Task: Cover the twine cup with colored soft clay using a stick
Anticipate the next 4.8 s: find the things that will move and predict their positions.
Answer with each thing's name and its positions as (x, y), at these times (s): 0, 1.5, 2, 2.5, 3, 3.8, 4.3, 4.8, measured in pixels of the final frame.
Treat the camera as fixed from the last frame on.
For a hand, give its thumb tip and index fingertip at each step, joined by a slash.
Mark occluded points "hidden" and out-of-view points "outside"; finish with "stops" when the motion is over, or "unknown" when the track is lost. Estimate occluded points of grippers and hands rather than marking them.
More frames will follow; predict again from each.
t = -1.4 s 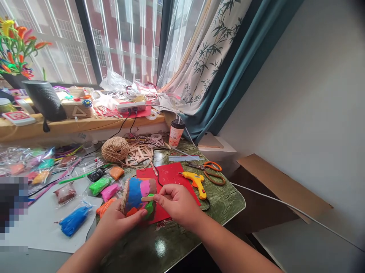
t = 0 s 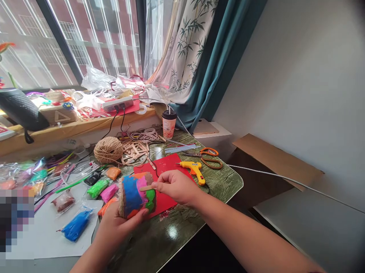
wooden craft stick: (147, 188) (148, 198) (144, 196) (145, 192) (146, 186) stops
right hand: (146, 187)/(160, 191) (148, 193)/(163, 198) (144, 194)/(158, 198) (145, 189)/(157, 196) (148, 182)/(159, 191) (148, 187)/(159, 194) (148, 188)/(159, 198) (148, 183)/(162, 194)

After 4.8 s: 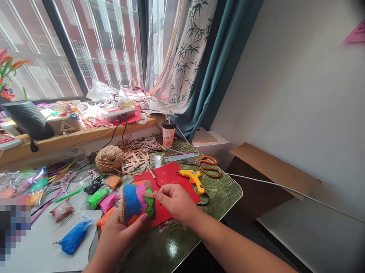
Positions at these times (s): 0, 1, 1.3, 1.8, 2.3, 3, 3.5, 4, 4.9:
twine cup covered in colored clay: (137, 202) (127, 201) (126, 198) (129, 199) (127, 198) (131, 199) (135, 201) (138, 203) (132, 197)
wooden craft stick: (149, 195) (146, 193) (153, 190) (149, 186) (153, 184) (151, 188) (151, 191) (161, 179) (155, 180)
left hand: (149, 211)/(144, 210) (143, 210)/(139, 214) (141, 208)/(138, 211) (144, 211)/(140, 212) (143, 208)/(140, 205) (144, 210)/(142, 208) (147, 215)/(143, 212) (147, 213)/(145, 208) (143, 203)/(139, 198)
right hand: (149, 191)/(162, 203) (146, 188)/(153, 205) (152, 190)/(158, 205) (151, 185)/(156, 200) (153, 183)/(158, 198) (153, 186)/(160, 200) (156, 185)/(163, 199) (148, 191)/(153, 189) (149, 182)/(149, 192)

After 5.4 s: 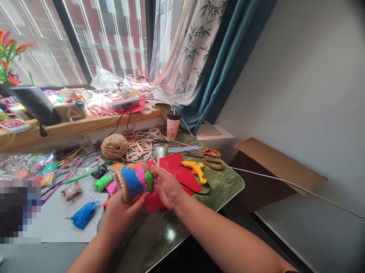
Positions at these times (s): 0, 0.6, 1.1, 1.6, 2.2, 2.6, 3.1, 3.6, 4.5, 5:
twine cup covered in colored clay: (135, 183) (142, 189) (152, 181) (155, 181) (155, 181) (155, 181) (155, 181) (155, 181) (144, 180) (135, 177)
wooden craft stick: (158, 162) (167, 166) (174, 180) (189, 172) (185, 179) (147, 199) (151, 208) (147, 209) (166, 175) (155, 176)
bag of blue clay: (83, 215) (83, 215) (83, 215) (83, 215) (109, 186) (130, 200) (133, 206) (132, 204) (91, 196) (91, 196)
left hand: (147, 192)/(144, 189) (151, 199)/(150, 202) (158, 199)/(157, 186) (118, 179)/(119, 187) (111, 193)/(113, 178) (137, 204)/(144, 185) (146, 211)/(148, 191) (146, 210)/(146, 192) (153, 196)/(148, 186) (142, 185)/(133, 179)
right hand: (149, 165)/(151, 172) (162, 171)/(162, 176) (168, 185)/(168, 188) (186, 174)/(188, 183) (183, 185)/(183, 181) (156, 203)/(144, 200) (155, 209)/(153, 220) (152, 208)/(154, 212) (169, 177)/(166, 181) (161, 180)/(152, 173)

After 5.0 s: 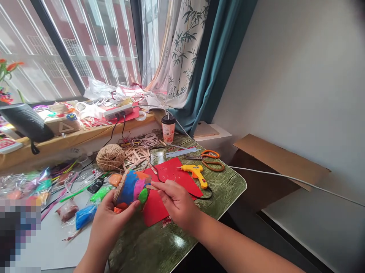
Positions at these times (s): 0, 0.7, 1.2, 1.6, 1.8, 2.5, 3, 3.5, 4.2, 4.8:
wooden craft stick: (152, 187) (154, 191) (158, 182) (152, 192) (152, 191) (151, 184) (153, 181) (154, 180) (152, 193) (152, 191)
left hand: (140, 198)/(131, 192) (140, 203)/(131, 195) (141, 199)/(134, 194) (144, 204)/(134, 195) (145, 205)/(134, 194) (146, 203)/(134, 196) (146, 204)/(136, 197) (143, 206)/(134, 195) (144, 203)/(136, 191) (143, 203)/(135, 193)
right hand: (159, 191)/(149, 184) (153, 191)/(162, 194) (160, 186)/(165, 192) (152, 192)/(162, 196) (152, 190)/(162, 194) (151, 182)/(159, 190) (153, 179)/(161, 187) (154, 180)/(162, 185) (154, 189)/(164, 194) (151, 190)/(162, 192)

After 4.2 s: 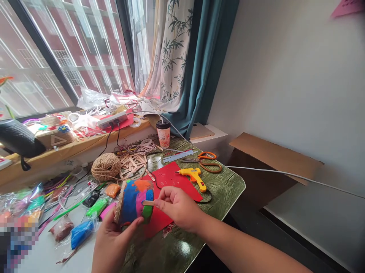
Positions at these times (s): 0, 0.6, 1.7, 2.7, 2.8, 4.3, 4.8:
twine cup covered in colored clay: (135, 202) (135, 202) (134, 201) (134, 202) (134, 202) (143, 209) (142, 215)
wooden craft stick: (149, 203) (149, 201) (149, 195) (149, 190) (149, 190) (161, 189) (161, 188)
left hand: (142, 214)/(133, 202) (141, 214)/(133, 204) (141, 215)/(134, 205) (143, 215)/(133, 204) (143, 215)/(133, 203) (142, 222)/(142, 211) unknown
right hand: (150, 199)/(162, 203) (148, 200)/(160, 201) (148, 192)/(159, 199) (147, 187)/(159, 194) (148, 187)/(159, 193) (148, 200)/(161, 197) (147, 199)/(158, 200)

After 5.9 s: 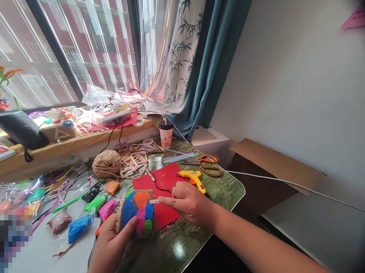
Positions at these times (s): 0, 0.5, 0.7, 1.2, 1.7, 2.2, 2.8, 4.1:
twine cup covered in colored clay: (135, 213) (129, 209) (130, 209) (134, 210) (132, 207) (130, 206) (126, 207) (129, 205)
wooden craft stick: (156, 202) (163, 193) (159, 187) (149, 200) (149, 196) (148, 193) (146, 195) (145, 199)
left hand: (138, 215)/(136, 222) (128, 212)/(129, 212) (133, 214)/(132, 219) (140, 221)/(137, 219) (136, 218)/(135, 215) (140, 217)/(138, 209) (141, 215)/(138, 218) (132, 206)/(130, 207)
right hand: (172, 200)/(158, 200) (179, 197)/(164, 193) (165, 186)/(168, 194) (150, 198)/(157, 207) (153, 192)/(157, 202) (154, 193)/(154, 207) (147, 194)/(150, 211) (149, 201)/(152, 218)

